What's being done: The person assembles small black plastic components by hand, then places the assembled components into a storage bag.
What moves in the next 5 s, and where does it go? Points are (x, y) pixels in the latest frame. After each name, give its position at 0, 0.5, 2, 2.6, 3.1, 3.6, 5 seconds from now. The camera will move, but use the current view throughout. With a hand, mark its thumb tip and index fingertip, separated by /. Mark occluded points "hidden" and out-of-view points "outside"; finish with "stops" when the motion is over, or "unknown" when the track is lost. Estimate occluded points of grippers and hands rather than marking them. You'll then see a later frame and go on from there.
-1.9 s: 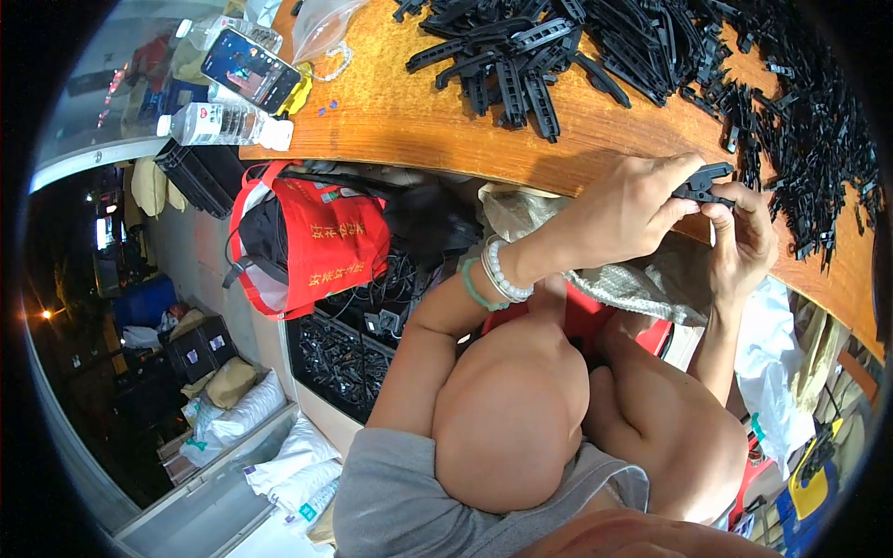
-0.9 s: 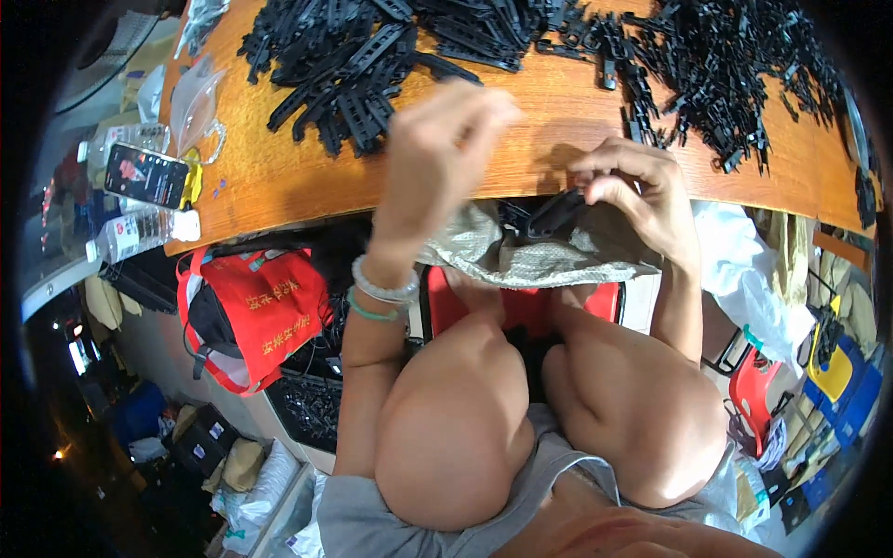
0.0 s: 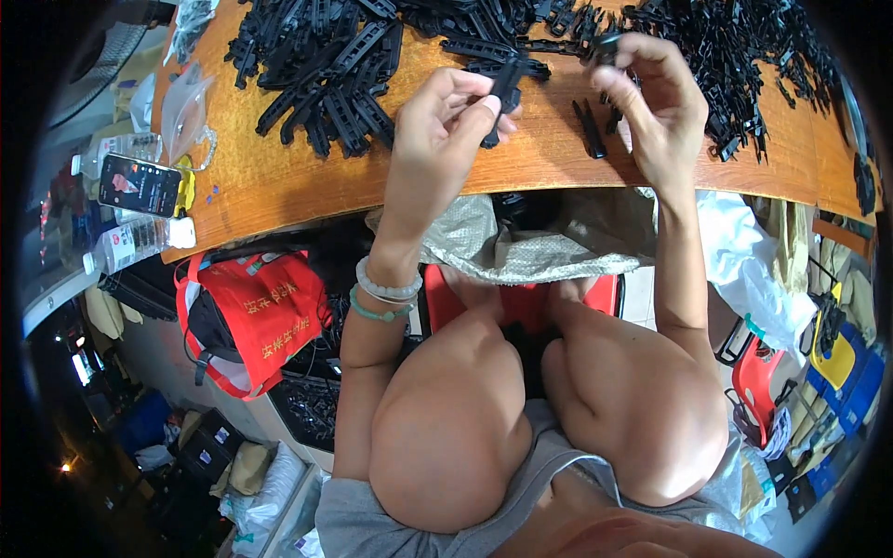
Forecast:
long black plastic housing: (502, 95) (539, 104) hidden hidden hidden hidden hidden
small black plastic lever: (604, 49) (548, 120) hidden hidden hidden hidden hidden
long black plastic housing: (513, 70) (513, 70) (520, 80) (558, 116) (551, 144) (558, 149) hidden
small black plastic lever: (592, 130) hidden (588, 119) (565, 142) (573, 160) (580, 159) hidden
long black plastic housing: (477, 49) (477, 49) (477, 49) (477, 49) (477, 49) (477, 49) (550, 125)
small black plastic lever: hidden (550, 45) (550, 45) (550, 45) (550, 45) (550, 45) (568, 143)
left hand: (489, 98)/(492, 83) (526, 116)/(533, 104) (505, 90)/(501, 75) (540, 123)/(545, 117) (555, 171)/(550, 126) (554, 176)/(553, 139) (533, 119)/(542, 108)
right hand: (590, 83)/(593, 54) (574, 128)/(563, 110) (577, 129)/(595, 104) (574, 142)/(574, 127) (571, 164)/(579, 107) (572, 167)/(577, 134) (570, 152)/(567, 134)

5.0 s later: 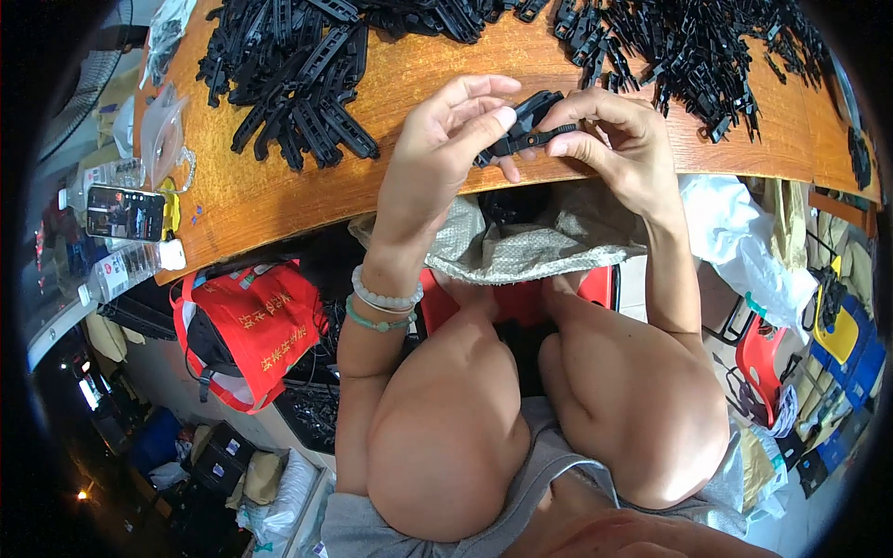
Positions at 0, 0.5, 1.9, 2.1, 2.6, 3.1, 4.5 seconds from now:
long black plastic housing: (522, 120) (525, 138) hidden hidden hidden hidden hidden
pile of long black plastic housings: (287, 77) (287, 77) (302, 52) (329, 36) (334, 35) (388, 20) (352, 43)
left hand: (508, 112)/(518, 99) (532, 163)/(522, 112) (336, 22)/(282, 15) (378, 8)/(314, 6) (285, 39)/(273, 33) (291, 0)/outside outside
right hand: (550, 144)/(545, 126) (552, 146)/(552, 104) (576, 98)/(572, 43) (551, 100)/(551, 47) (568, 87)/(566, 51) (549, 94)/(555, 61) outside

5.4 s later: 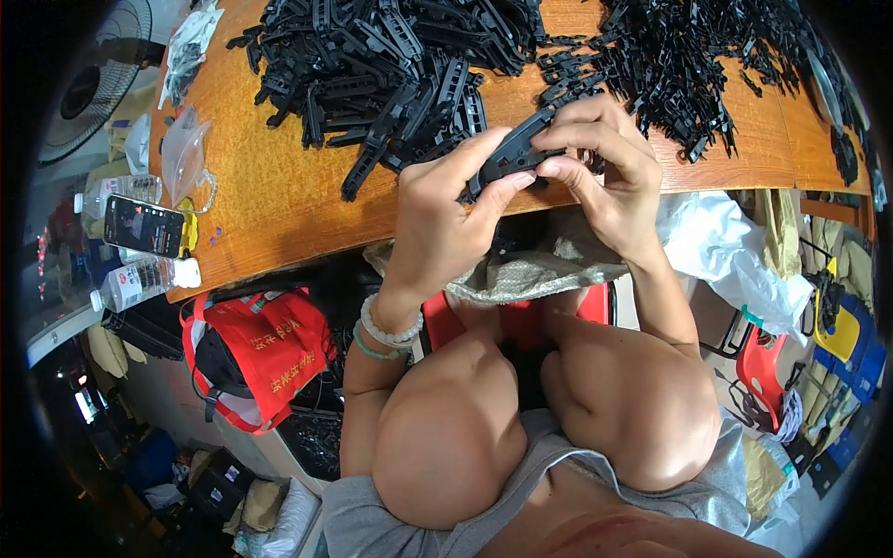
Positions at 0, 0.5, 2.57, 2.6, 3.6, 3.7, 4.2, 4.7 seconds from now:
long black plastic housing: (511, 151) (533, 172) hidden hidden hidden hidden hidden hidden
small black plastic lever: (544, 160) (560, 174) hidden hidden hidden hidden hidden hidden
long black plastic housing: hidden hidden hidden hidden (399, 95) (453, 98) (540, 153) (548, 188)
small black plastic lever: hidden hidden hidden hidden (583, 128) (575, 140) (561, 171) (570, 186)
left hand: (521, 179)/(508, 137) (532, 191)/(524, 152) (562, 210)/(558, 172) (563, 212)/(559, 172) (412, 100)/(406, 96) (451, 114)/(450, 109) (541, 192)/(528, 146) (550, 210)/(547, 167)
right hand: (541, 164)/(541, 137) (547, 176)/(549, 147) (571, 200)/(580, 166) (571, 200)/(580, 168) (588, 139)/(589, 113) (577, 152)/(576, 122) (563, 179)/(562, 148) (559, 193)/(564, 164)

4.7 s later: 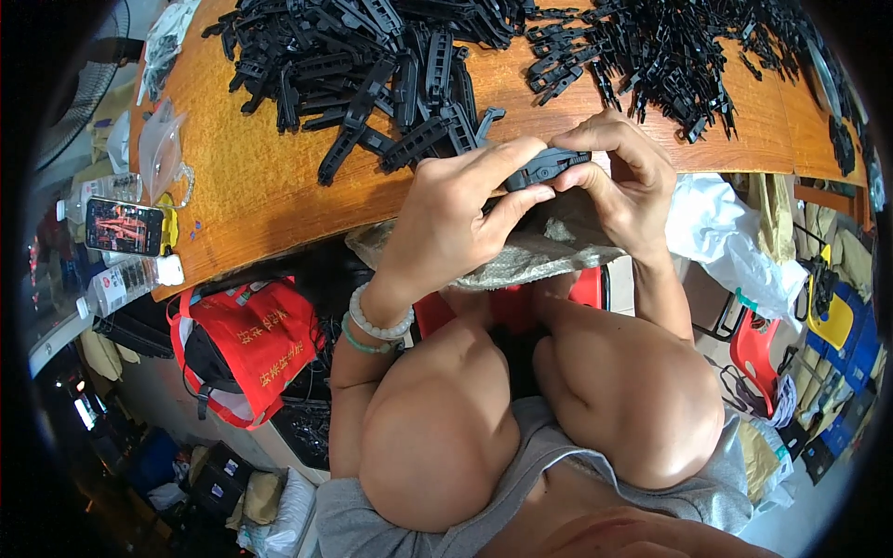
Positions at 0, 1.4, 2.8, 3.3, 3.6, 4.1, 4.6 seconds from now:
long black plastic housing: hidden hidden (452, 139) (510, 125) (514, 121) (521, 136) (535, 149)
small black plastic lever: hidden hidden (548, 70) (541, 144) (530, 144) (546, 155) (558, 148)
left hand: (543, 190)/(540, 144) (521, 179)/(511, 137) (478, 135)/(452, 145) (486, 121)/(503, 108) (499, 125)/(514, 115) (516, 169)/(514, 121) (529, 170)/(526, 130)
right hand: (553, 172)/(558, 141) (549, 159)/(542, 134) (564, 83)/(565, 72) (544, 151)/(540, 132) (540, 149)/(543, 133) (539, 160)/(536, 106) (545, 157)/(550, 124)

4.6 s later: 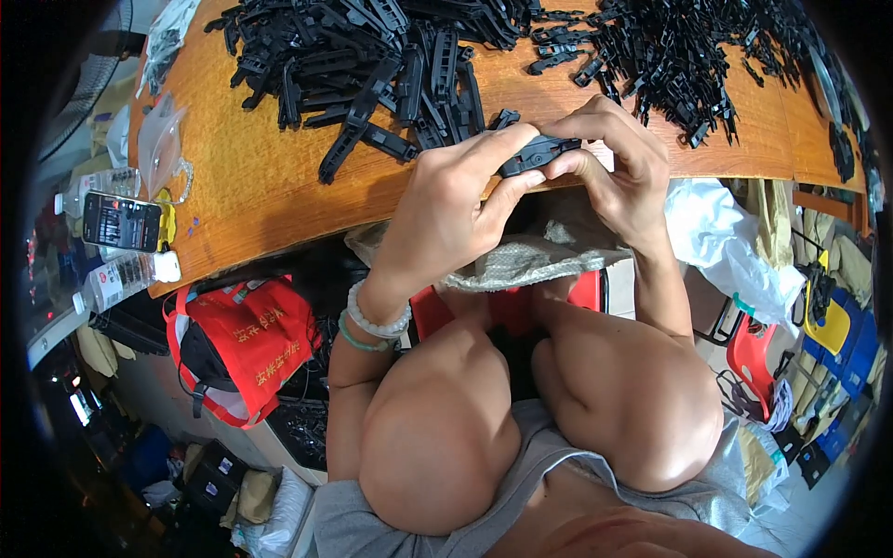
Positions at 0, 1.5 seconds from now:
left hand: (528, 172)/(526, 133) (475, 85)/(490, 86)
right hand: (544, 160)/(550, 127) (619, 112)/(600, 91)

